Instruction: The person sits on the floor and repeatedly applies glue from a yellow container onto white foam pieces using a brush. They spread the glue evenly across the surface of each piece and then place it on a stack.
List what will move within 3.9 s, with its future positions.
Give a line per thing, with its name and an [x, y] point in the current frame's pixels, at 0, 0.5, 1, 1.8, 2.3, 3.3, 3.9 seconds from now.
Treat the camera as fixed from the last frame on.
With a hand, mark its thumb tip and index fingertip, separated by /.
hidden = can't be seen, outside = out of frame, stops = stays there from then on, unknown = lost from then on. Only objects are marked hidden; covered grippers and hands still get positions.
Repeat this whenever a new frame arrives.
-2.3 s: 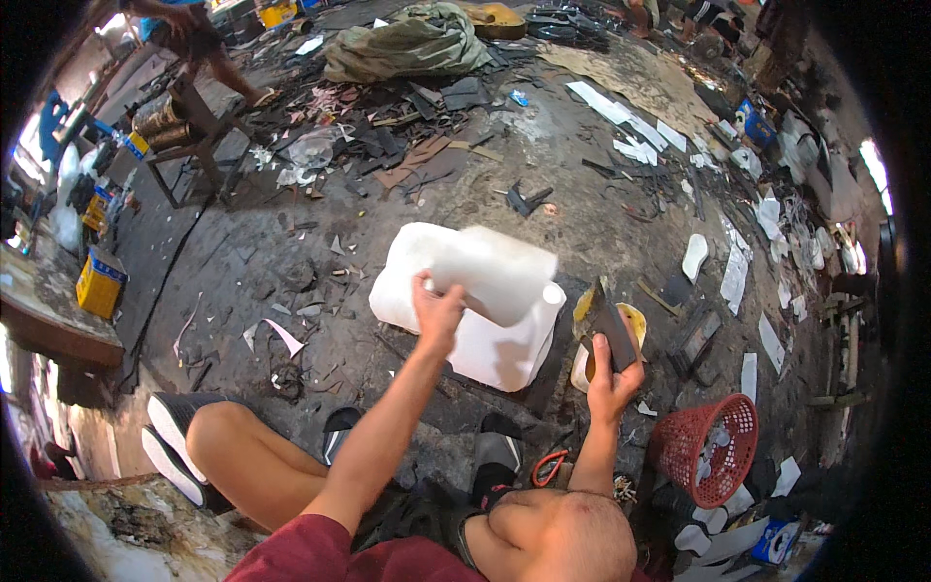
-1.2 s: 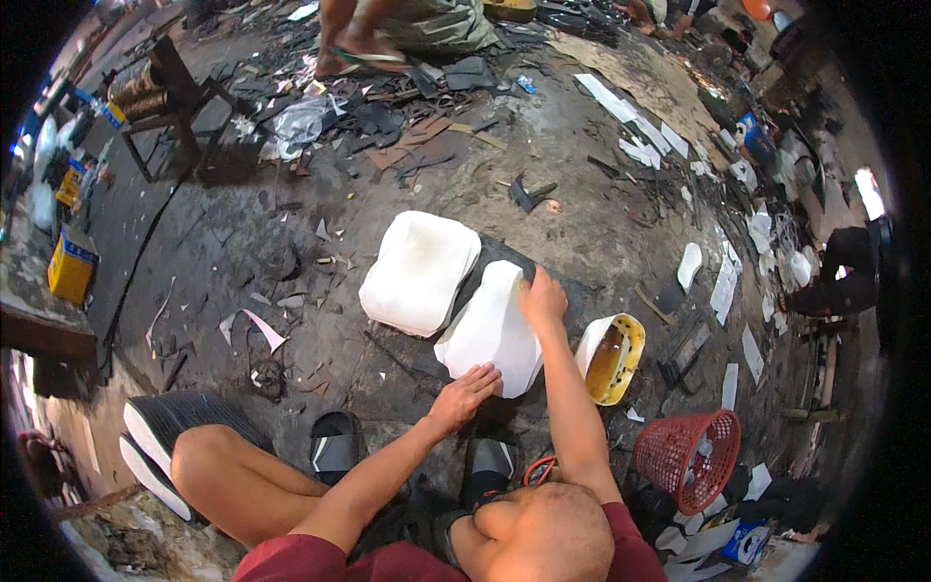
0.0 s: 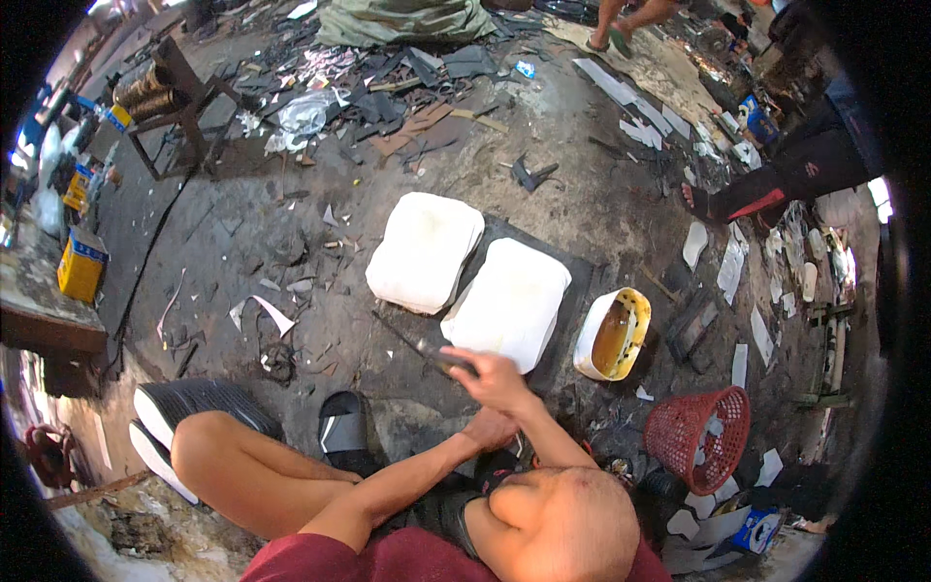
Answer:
dark flat glue scraper: [452, 362] [510, 274] [547, 323] [520, 373] [541, 254] [614, 309] [643, 327]
white foam sheet: [506, 303] [506, 303] [506, 303] [506, 303] [506, 303] [504, 275] [424, 250]
left hand: [514, 425]/[528, 407] [498, 382]/[516, 368] [492, 378]/[516, 367] [449, 357]/[447, 339] [462, 358]/[450, 336] [474, 295]/[448, 276] [463, 308]/[442, 278]
right hand: [466, 368]/[457, 347] [531, 268]/[512, 262] [551, 338]/[545, 320] [531, 382]/[526, 364] [542, 274]/[535, 256] [607, 320]/[620, 299] [645, 331]/[660, 318]

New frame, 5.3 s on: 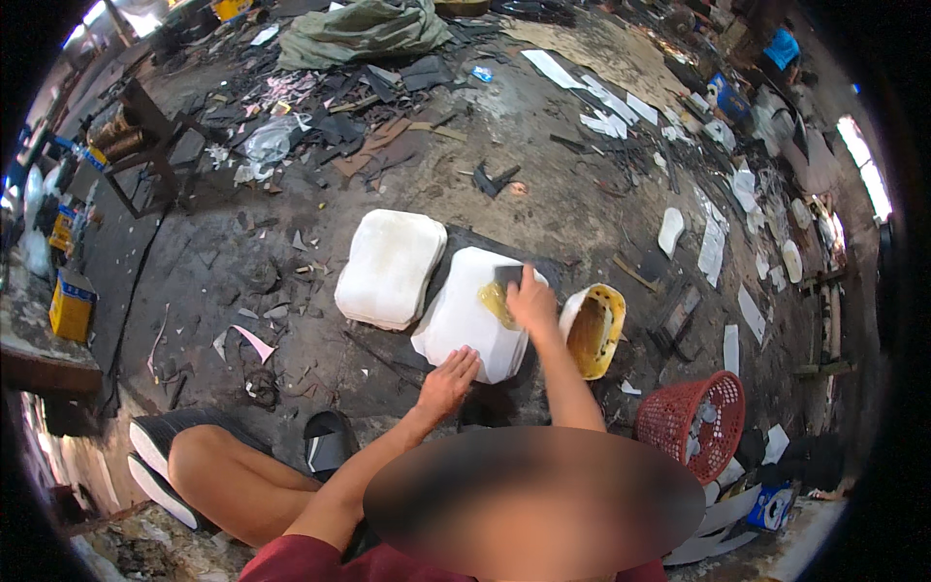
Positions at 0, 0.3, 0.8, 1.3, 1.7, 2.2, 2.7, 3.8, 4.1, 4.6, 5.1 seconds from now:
dark flat glue scraper: [508, 278] [469, 248] [486, 265] [452, 348] [497, 254] [511, 336] [510, 267] [533, 320] [494, 266] [500, 277] [458, 294]
white foam sheet: [474, 313] [474, 313] [474, 313] [474, 313] [474, 313] [474, 313] [474, 313] [391, 264] stops
left hand: [462, 381]/[477, 359] [465, 384]/[478, 361] [469, 379]/[485, 352] [496, 409]/[511, 389] [481, 389]/[494, 372] [476, 387]/[493, 371] [476, 376]/[488, 357] [354, 297]/[334, 278] [474, 382]/[487, 361] stops
right hand: [514, 278]/[529, 257] [475, 262]/[471, 245] [487, 277]/[480, 262] [466, 359]/[451, 338] [505, 273]/[491, 264] [525, 342]/[511, 326] [514, 279]/[510, 264] [534, 334]/[536, 314] [498, 283]/[499, 265] [499, 283]/[510, 271] [462, 313]/[446, 297]

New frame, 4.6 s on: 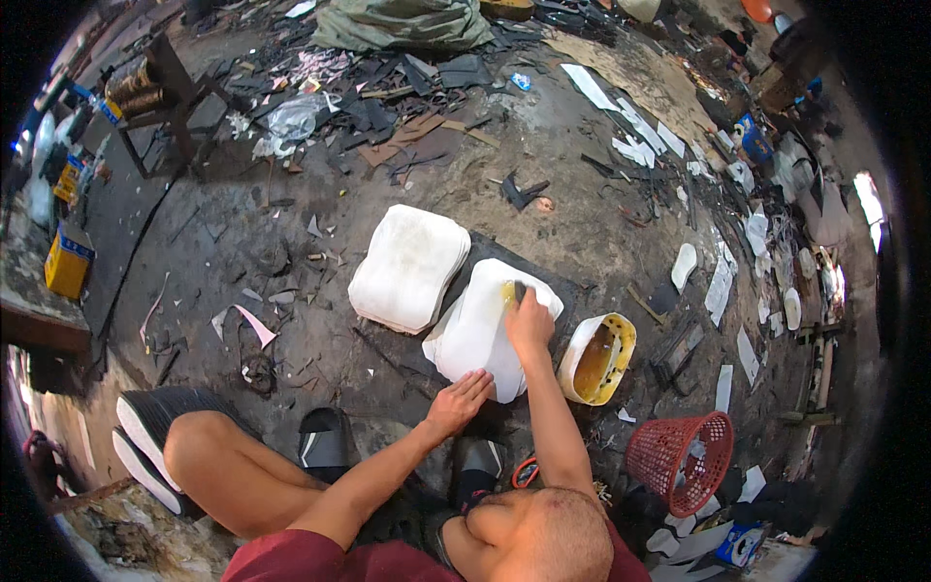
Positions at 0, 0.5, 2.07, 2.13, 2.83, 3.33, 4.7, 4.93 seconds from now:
dark flat glue scraper: [518, 292] [477, 305] [521, 360] [522, 360] [502, 334] [479, 404] [391, 327] [528, 276]
white foam sheet: [490, 327] [490, 327] [490, 327] [490, 327] [490, 327] [500, 321] [408, 266] [408, 266]
left hand: [476, 401]/[491, 381] [473, 399]/[489, 377] [478, 402]/[497, 390] [478, 401]/[497, 388] [449, 366]/[443, 341] [465, 348]/[454, 326] [475, 405]/[484, 391] [472, 395]/[489, 374]
right hand: [516, 298]/[528, 288] [479, 324]/[464, 307] [538, 371]/[521, 355] [533, 362]/[521, 344] [506, 346]/[497, 329] [497, 419]/[477, 399] [398, 340]/[381, 331] [522, 287]/[532, 269]

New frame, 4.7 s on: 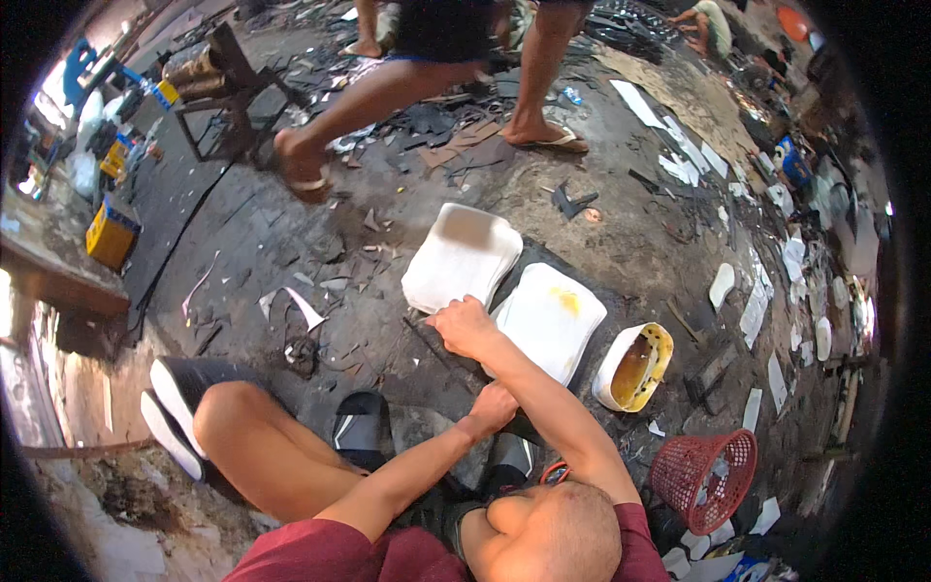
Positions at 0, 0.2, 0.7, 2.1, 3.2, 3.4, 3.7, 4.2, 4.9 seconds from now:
dark flat glue scraper: [441, 314] [575, 274] [550, 256] [596, 287] [570, 297] [553, 296] [547, 328] [519, 380] [568, 374]
white foam sheet: [547, 323] [547, 323] [547, 323] [547, 323] [547, 323] [547, 323] [547, 323] [547, 323] [461, 258]
left hand: [513, 399]/[522, 386] [511, 389]/[530, 370] [507, 390]/[527, 372] [523, 391]/[543, 376] [520, 381]/[540, 366] [522, 385]/[541, 365] [485, 360]/[485, 343] [495, 357]/[488, 344] [418, 312]/[397, 309]
right hand: [446, 327]/[431, 317] [569, 284]/[579, 267] [549, 270]/[551, 255] [591, 303]/[590, 281] [570, 319]/[567, 295] [565, 311]/[555, 293] [554, 337]/[543, 323] [530, 405]/[512, 387] [570, 386]/[574, 360]

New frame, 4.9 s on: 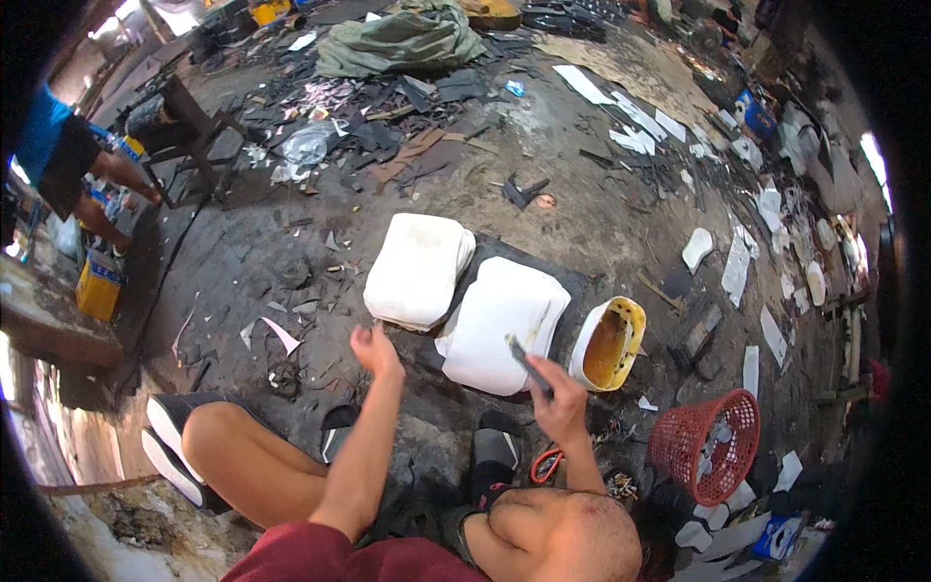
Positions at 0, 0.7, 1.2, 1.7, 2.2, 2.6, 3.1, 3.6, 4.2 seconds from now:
dark flat glue scraper: [529, 367] [509, 313] [525, 356] [522, 354] [523, 354] [521, 359] [541, 332] [553, 260] [514, 258]
left hand: [386, 327]/[367, 327] [483, 361]/[479, 368] [460, 353]/[435, 336] [466, 335]/[442, 337] [465, 323]/[438, 329] [483, 336]/[466, 346] [489, 324]/[453, 307] [469, 299]/[452, 296] [483, 353]/[488, 364]
right hand: [535, 378]/[533, 352] [496, 318]/[494, 299] [548, 352]/[542, 346] [548, 352]/[535, 346] [547, 351]/[533, 348] [550, 354]/[536, 351] [571, 329]/[558, 323] [575, 256]/[564, 261] [525, 236]/[528, 246]

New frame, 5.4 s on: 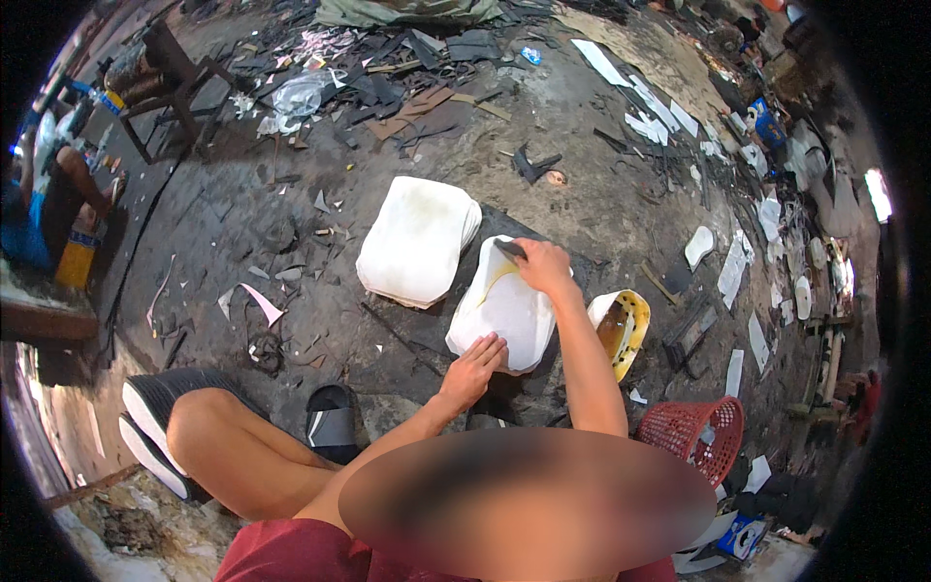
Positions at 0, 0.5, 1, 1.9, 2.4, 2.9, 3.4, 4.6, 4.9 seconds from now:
dark flat glue scraper: [511, 249] [440, 373] [522, 245] [558, 307] [521, 359] [518, 295] [496, 338] [606, 347] [651, 338]
white foam sheet: [505, 304] [505, 304] [505, 304] [505, 304] [505, 304] [505, 304] [504, 303] [417, 239] [417, 239]
left hand: [484, 371]/[504, 348] [515, 419]/[530, 401] [500, 379]/[518, 368] [495, 377]/[515, 361] [475, 352]/[483, 334] [498, 394]/[510, 354] [449, 360]/[442, 340] [369, 269]/[336, 264] [462, 331]/[431, 307]
right hand: [513, 263]/[506, 250] [463, 379]/[450, 359] [535, 263]/[515, 251] [557, 308]/[561, 290] [536, 372]/[525, 356] [522, 308]/[514, 297] [507, 352]/[497, 335] [598, 355]/[609, 339] [644, 345]/[663, 333]

